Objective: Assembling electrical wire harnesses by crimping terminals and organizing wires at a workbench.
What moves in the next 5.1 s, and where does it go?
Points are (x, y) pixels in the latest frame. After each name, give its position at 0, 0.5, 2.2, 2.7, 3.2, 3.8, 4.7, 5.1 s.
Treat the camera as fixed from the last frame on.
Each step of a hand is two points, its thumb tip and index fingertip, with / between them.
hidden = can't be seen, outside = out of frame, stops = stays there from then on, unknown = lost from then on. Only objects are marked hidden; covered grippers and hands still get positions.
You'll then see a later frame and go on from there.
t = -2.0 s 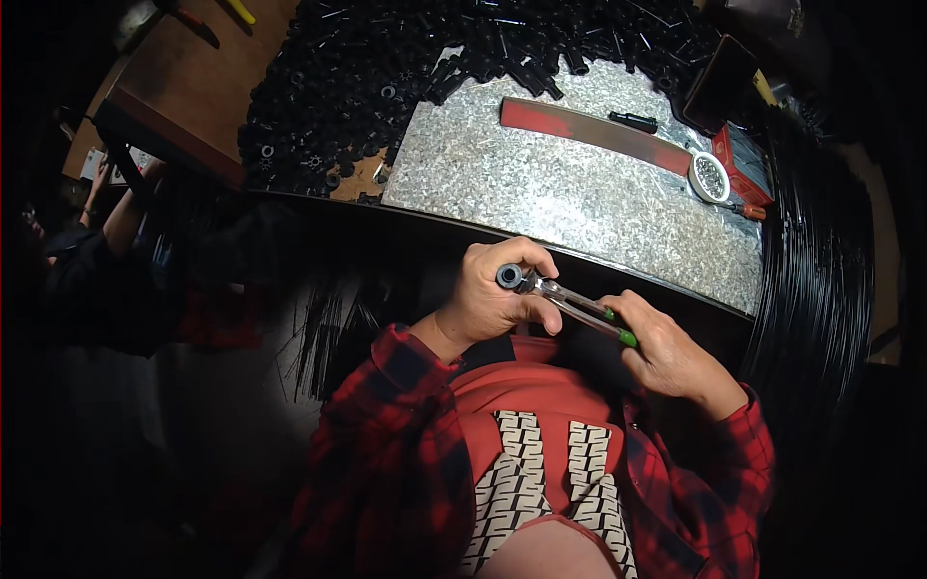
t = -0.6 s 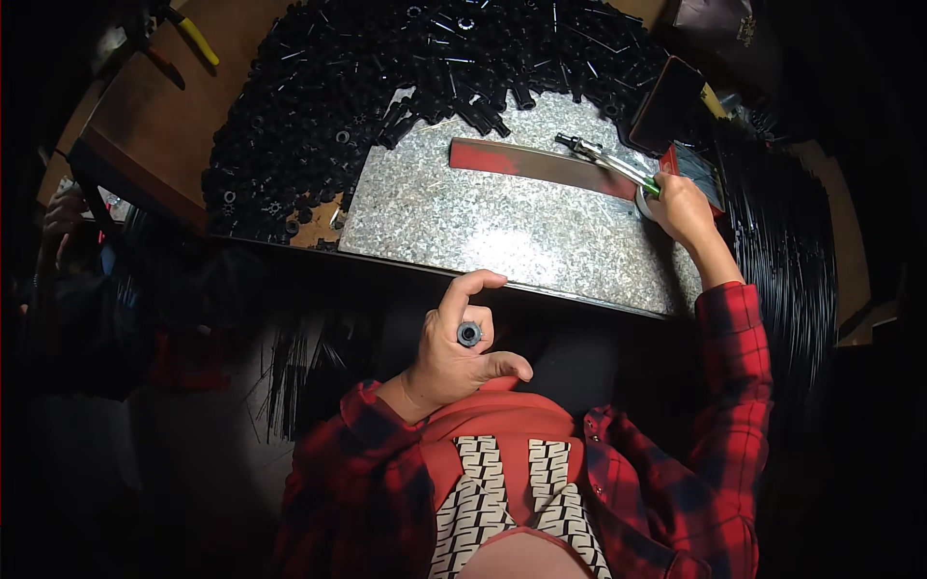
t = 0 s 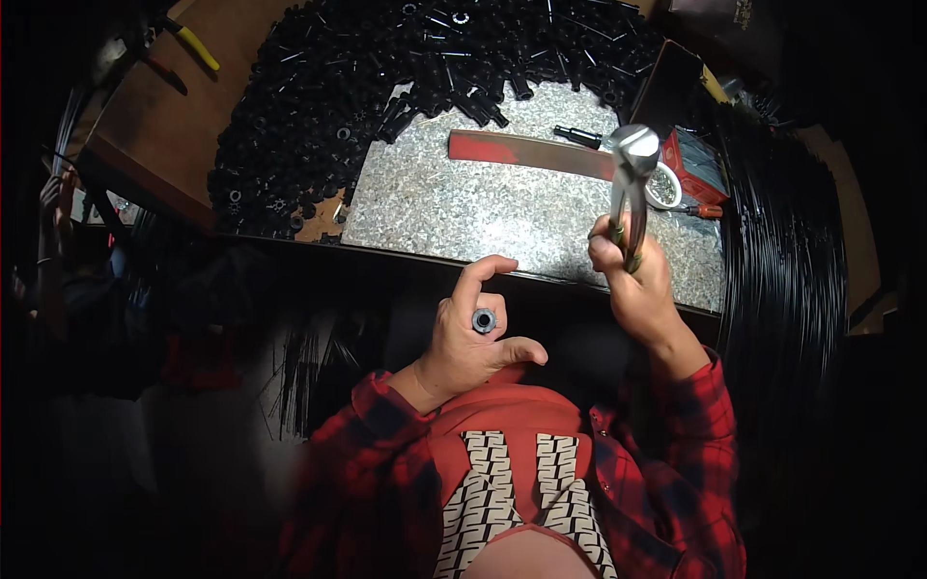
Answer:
green-handled pliers: (629, 195) (660, 136) (575, 293) (580, 332) (515, 258) (520, 324) (525, 328) (521, 346)
black plastic hub with rods: (484, 320) (468, 325) (494, 329) (493, 330) (424, 315) (435, 311) (444, 312) (443, 320)
left hand: (547, 364)/(508, 264) (533, 362)/(491, 267) (557, 363)/(513, 262) (554, 357)/(507, 263) (490, 363)/(447, 248) (501, 351)/(471, 259) (514, 355)/(478, 259) (507, 346)/(481, 272)
right hand: (602, 232)/(597, 236) (671, 166)/(673, 166) (512, 340)/(512, 307) (511, 341)/(516, 321) (516, 343)/(519, 302) (580, 343)/(553, 296) (588, 349)/(558, 299) (591, 362)/(560, 321)

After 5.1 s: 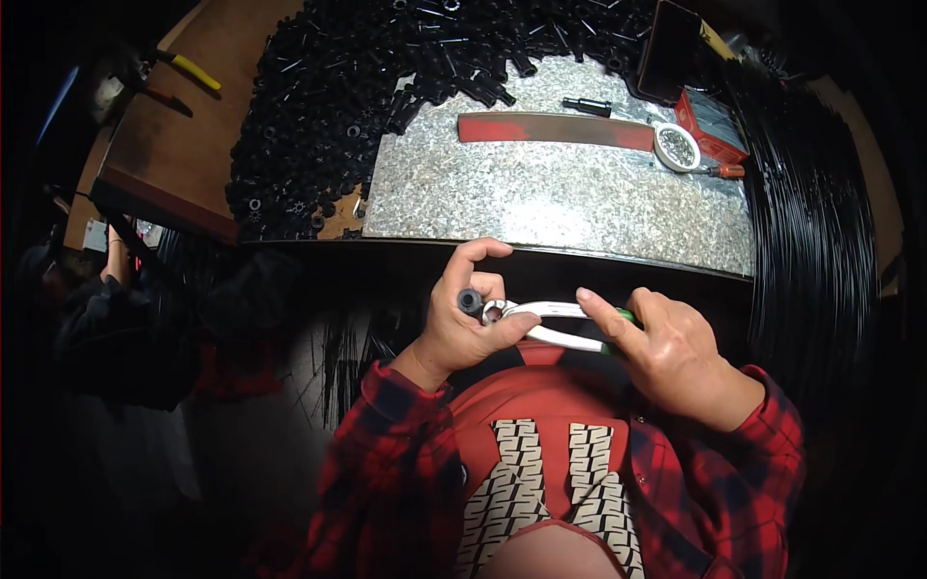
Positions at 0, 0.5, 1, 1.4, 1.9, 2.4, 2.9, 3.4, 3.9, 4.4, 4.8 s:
green-handled pliers: (550, 321) (583, 257) (649, 207) stops
black plastic hub with rods: (469, 301) (413, 281) hidden hidden hidden hidden hidden hidden hidden hidden hidden
bunch of thin black rods: hidden hidden hidden hidden (837, 208) (843, 223) (870, 207) (796, 67) (491, 174) (531, 214) (536, 137)
left hand: (536, 322)/(504, 249) (433, 276)/(404, 217) unknown
right hand: (623, 333)/(587, 292) (623, 306)/(618, 242) (792, 211)/(800, 211) (805, 224)/(820, 230) (835, 204)/(840, 215) (838, 225)/(847, 225) (858, 184)/(871, 206) (792, 56)/(797, 74) (539, 255)/(538, 226) (597, 304)/(569, 264) (575, 246)/(571, 249)

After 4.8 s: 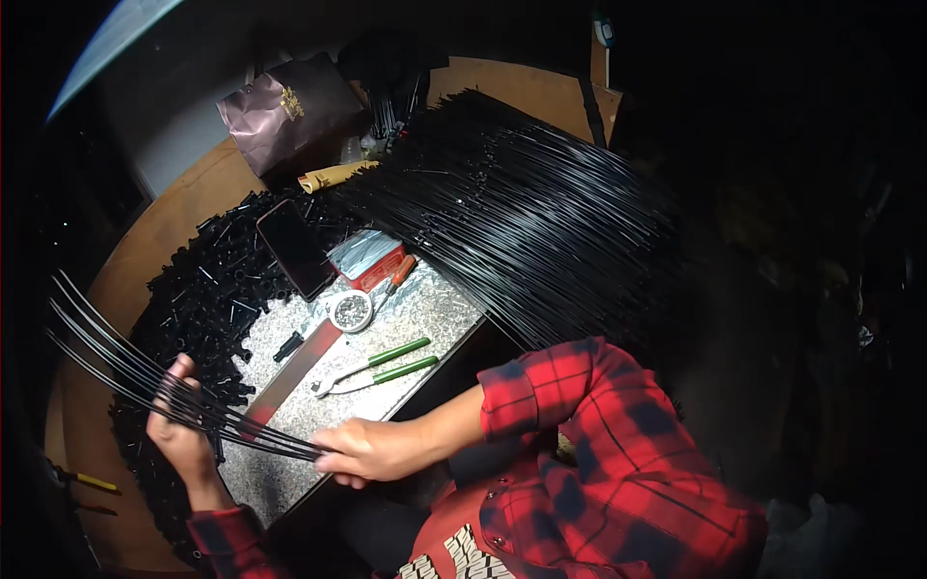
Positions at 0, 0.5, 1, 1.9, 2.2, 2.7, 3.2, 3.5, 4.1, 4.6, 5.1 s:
bunch of thin black rods: (253, 431) (306, 480) (340, 456) (308, 438) (299, 434) (298, 432) (294, 429) (297, 427) (321, 424) stops
left hand: (185, 386)/(177, 363) (340, 510)/(307, 460) (375, 478)/(356, 447) (349, 466)/(324, 433) (332, 459)/(310, 429) (332, 463)/(311, 432) (349, 471)/(322, 435) (357, 475)/(331, 438) (378, 466)/(345, 430) stops
right hand: (322, 466)/(330, 463) (386, 488)/(394, 479) (407, 474)/(404, 464) (301, 418)/(291, 389) (310, 423)/(302, 407) (300, 417)/(299, 411) (271, 417)/(271, 389) (271, 418)/(274, 394) (296, 399)/(297, 366) (281, 390)/(274, 358) (292, 378)/(276, 347)

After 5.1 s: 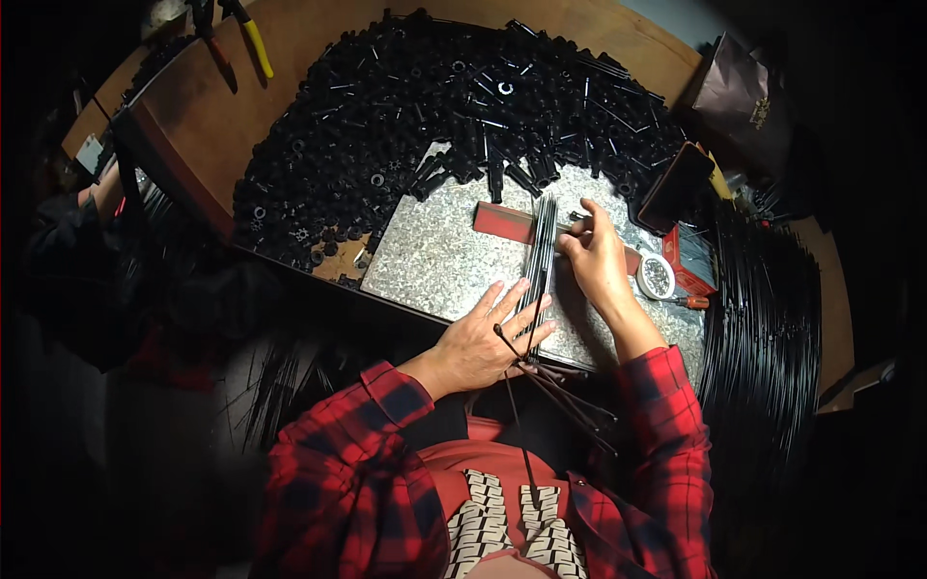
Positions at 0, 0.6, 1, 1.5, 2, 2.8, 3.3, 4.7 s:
left hand: (525, 368)/(550, 323) (532, 371)/(549, 325) (531, 369)/(549, 323) (522, 358)/(552, 323) (526, 354)/(553, 322) (526, 361)/(556, 315) (525, 367)/(556, 314) (533, 359)/(539, 301)
right hand: (561, 241)/(579, 207) (563, 250)/(569, 255) (553, 253)/(556, 270) (538, 252)/(551, 263) (545, 254)/(555, 262) (538, 242)/(554, 259) (554, 236)/(562, 251) (538, 228)/(556, 191)

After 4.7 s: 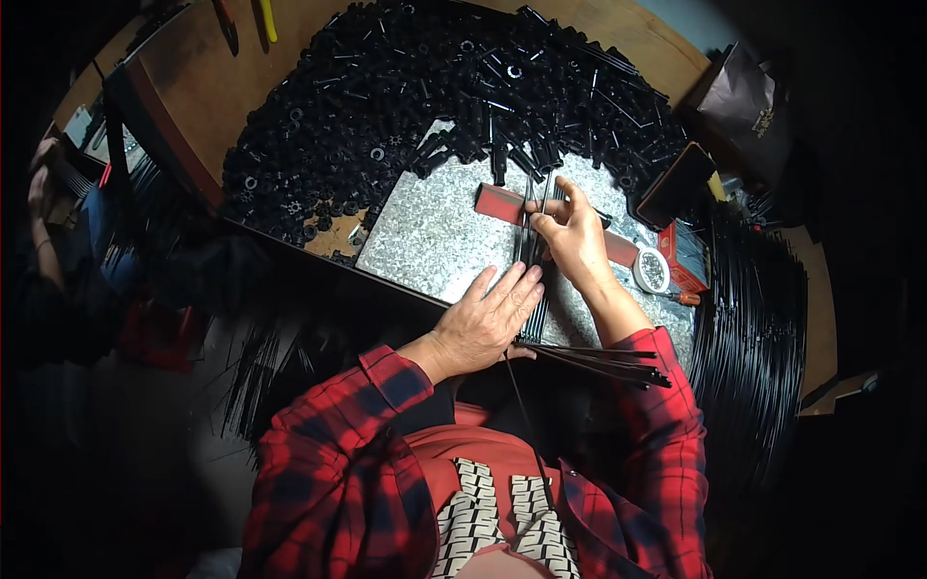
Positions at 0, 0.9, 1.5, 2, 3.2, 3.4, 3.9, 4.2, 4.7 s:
bunch of thin black rods: (532, 282) (535, 278) (525, 268) (526, 263) (526, 270) (527, 269) (526, 269) (526, 269) hidden
left hand: (528, 346)/(537, 288) (529, 364)/(556, 308) (508, 352)/(543, 293) (514, 357)/(537, 282) (516, 351)/(536, 281) (517, 348)/(539, 281) unknown
right hand: (540, 214)/(559, 178) (650, 234)/(671, 204) (687, 260)/(685, 262) (688, 258)/(686, 257) (591, 220)/(578, 192) (583, 217)/(569, 191) (585, 216)/(571, 189) (581, 214)/(569, 192) (586, 211)/(578, 194)

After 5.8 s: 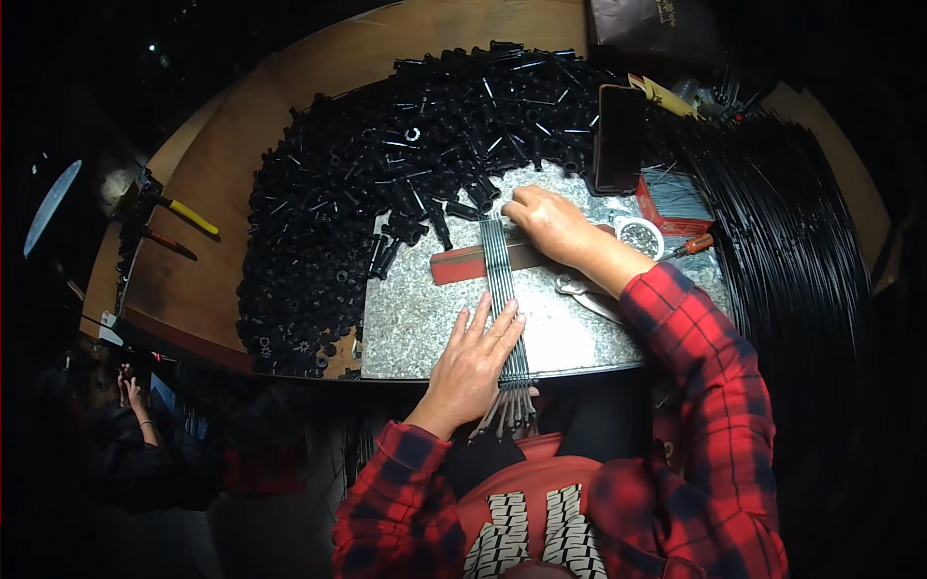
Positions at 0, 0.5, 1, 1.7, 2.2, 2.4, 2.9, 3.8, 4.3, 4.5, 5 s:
short thin metal wire: hidden hidden hidden hidden (507, 217) (511, 219) (505, 221) (497, 221) (493, 221) stops
left hand: (516, 366)/(523, 317) (498, 362)/(521, 316) unknown
right hand: (518, 222)/(518, 218) (682, 193)/(677, 191) (691, 197)/(690, 197) (678, 190)/(681, 186) (538, 216)/(529, 210) (541, 218)/(533, 211) (535, 221)/(528, 213) (527, 219)/(520, 211) (526, 220)/(515, 209) (523, 218)/(513, 210) (522, 218)/(502, 206)

